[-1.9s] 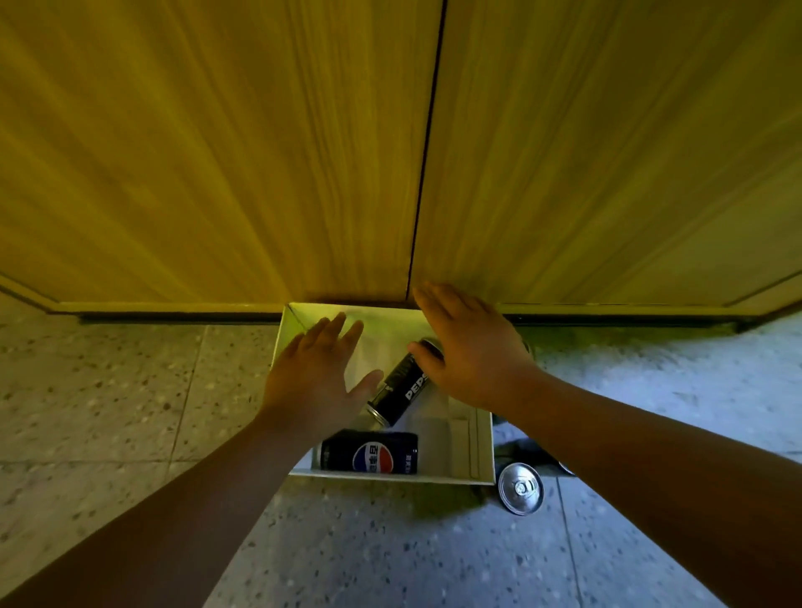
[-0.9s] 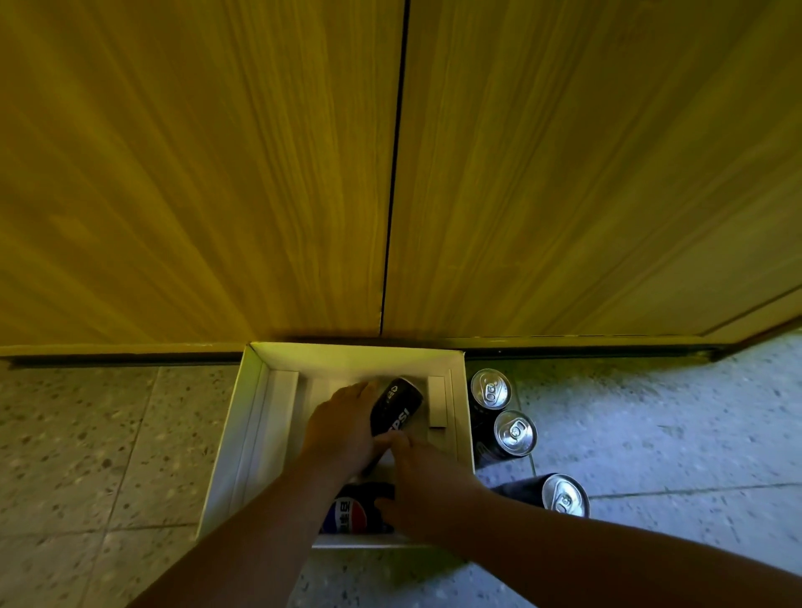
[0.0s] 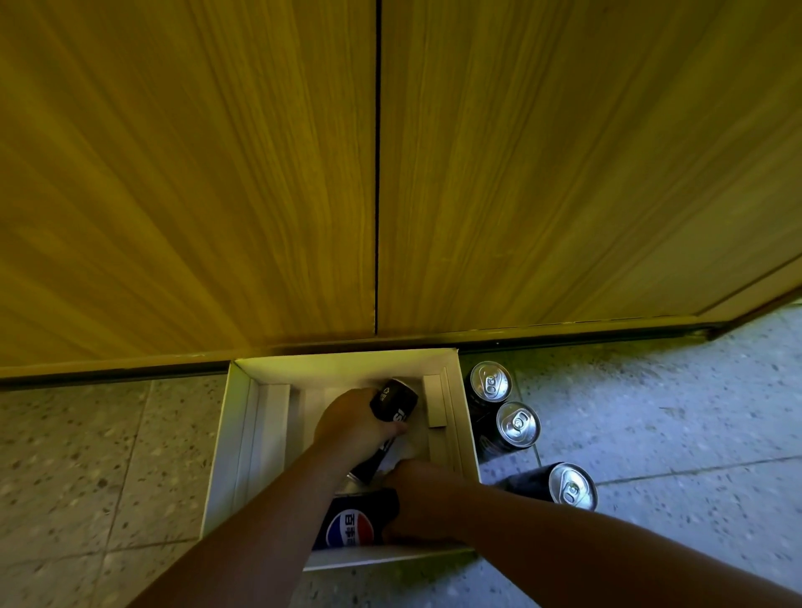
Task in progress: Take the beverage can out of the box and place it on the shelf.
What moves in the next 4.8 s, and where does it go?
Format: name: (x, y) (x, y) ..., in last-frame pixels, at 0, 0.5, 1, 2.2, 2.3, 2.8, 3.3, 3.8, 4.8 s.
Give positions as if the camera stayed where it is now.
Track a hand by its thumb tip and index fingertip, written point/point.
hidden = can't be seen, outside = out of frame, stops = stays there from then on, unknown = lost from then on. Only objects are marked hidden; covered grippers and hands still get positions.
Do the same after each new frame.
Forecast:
black Pepsi can: (386, 424) (380, 433) (381, 430) (315, 404) (299, 394) hidden hidden hidden hidden
black Pepsi can: (352, 520) (351, 528) (343, 529) (390, 392) (393, 370) hidden hidden hidden hidden
shallow white cardboard box: (345, 454) (344, 467) (338, 467) (344, 473) stops
left hand: (409, 425)/(389, 403) (401, 431)/(386, 402) (404, 443)/(386, 385) (345, 427)/(316, 364) (337, 415)/(301, 350) unknown
right hand: (382, 529)/(380, 498) (390, 543)/(375, 489) (375, 547)/(365, 483) (381, 412)/(390, 352) (378, 393)/(394, 329) unknown

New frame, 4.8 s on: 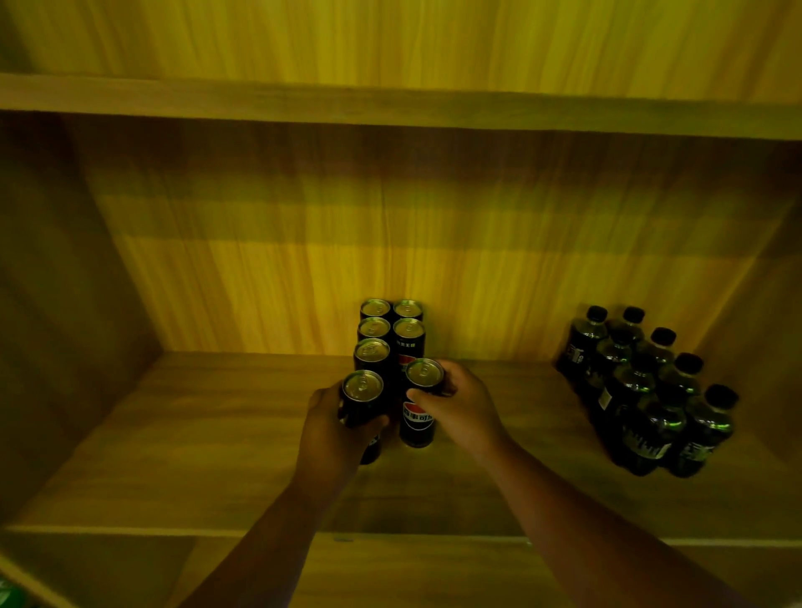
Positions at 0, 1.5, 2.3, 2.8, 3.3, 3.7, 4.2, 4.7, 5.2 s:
black Pepsi can: (363, 411) (370, 395) stops
black Pepsi can: (421, 401) (409, 376) stops
left hand: (384, 421)/(360, 381) (360, 434)/(336, 389) outside/(444, 528) outside outside outside outside outside outside
right hand: (409, 394)/(423, 366) (409, 431)/(431, 396) outside/(536, 533) outside outside outside outside outside outside

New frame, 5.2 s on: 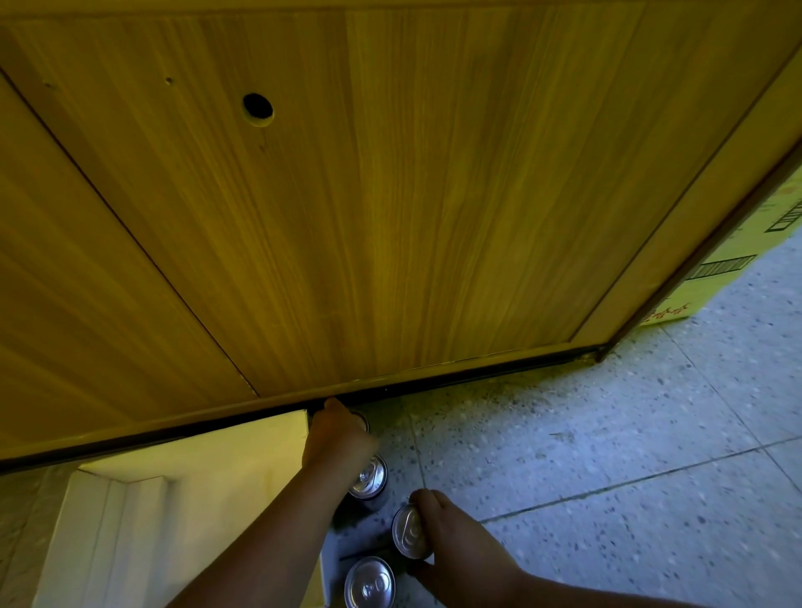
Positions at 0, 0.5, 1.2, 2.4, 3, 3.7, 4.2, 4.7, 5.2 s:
black Pepsi can: (358, 427) (358, 422) (246, 344) hidden hidden hidden hidden hidden hidden
black Pepsi can: (410, 535) (424, 516) (374, 336) hidden hidden hidden hidden hidden hidden
left hand: (372, 439)/(340, 416) (382, 433)/(361, 383) (302, 377)/(259, 291) unknown
right hand: (406, 556)/(406, 496) (410, 539)/(422, 496) (363, 383)/(383, 300) unknown

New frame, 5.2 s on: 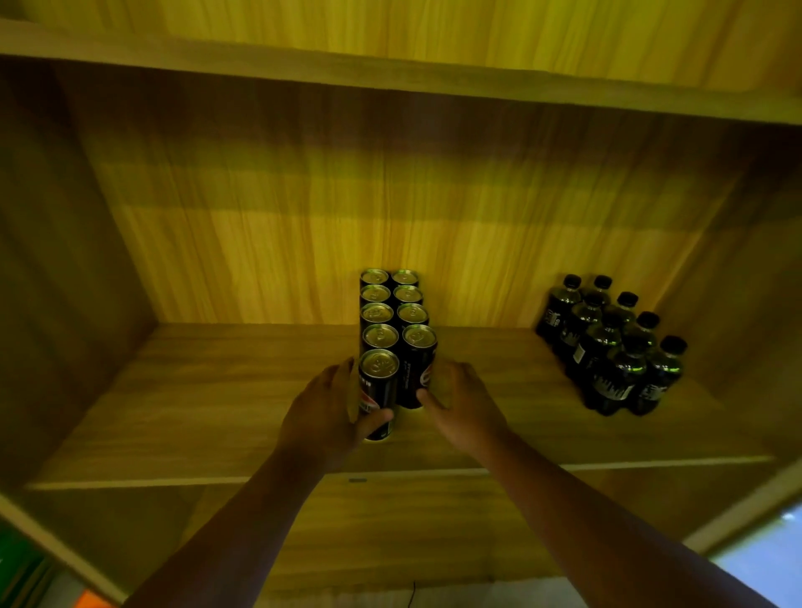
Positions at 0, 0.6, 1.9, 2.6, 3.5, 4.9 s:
black Pepsi can: (377, 392) (370, 372) stops
left hand: (393, 411)/(361, 356) (434, 515)/(385, 443) outside outside outside outside
right hand: (418, 389)/(438, 363) (476, 510)/(484, 447) outside outside outside outside

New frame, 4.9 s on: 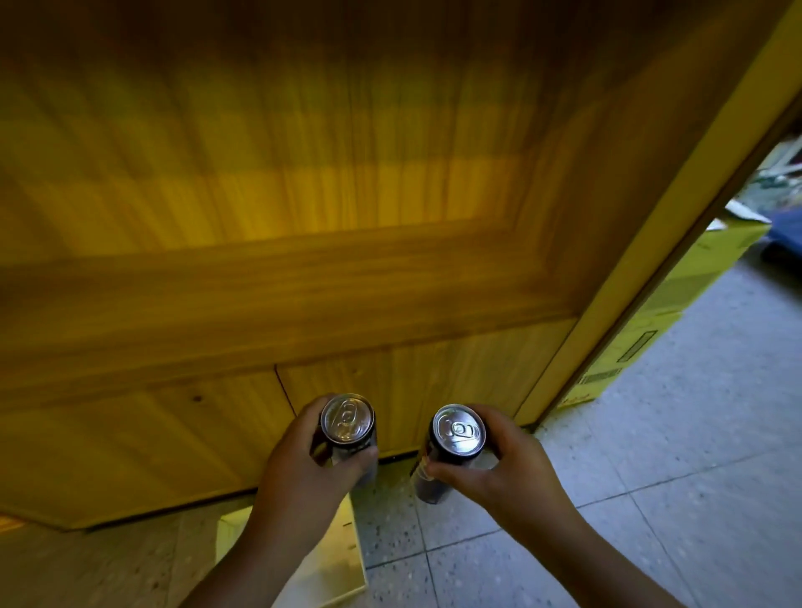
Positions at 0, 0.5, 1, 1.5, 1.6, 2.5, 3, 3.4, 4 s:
black Pepsi can: (351, 436) outside hidden hidden hidden outside outside outside outside
left hand: (380, 456)/(355, 404) outside unknown
right hand: (430, 480)/(449, 423) outside unknown

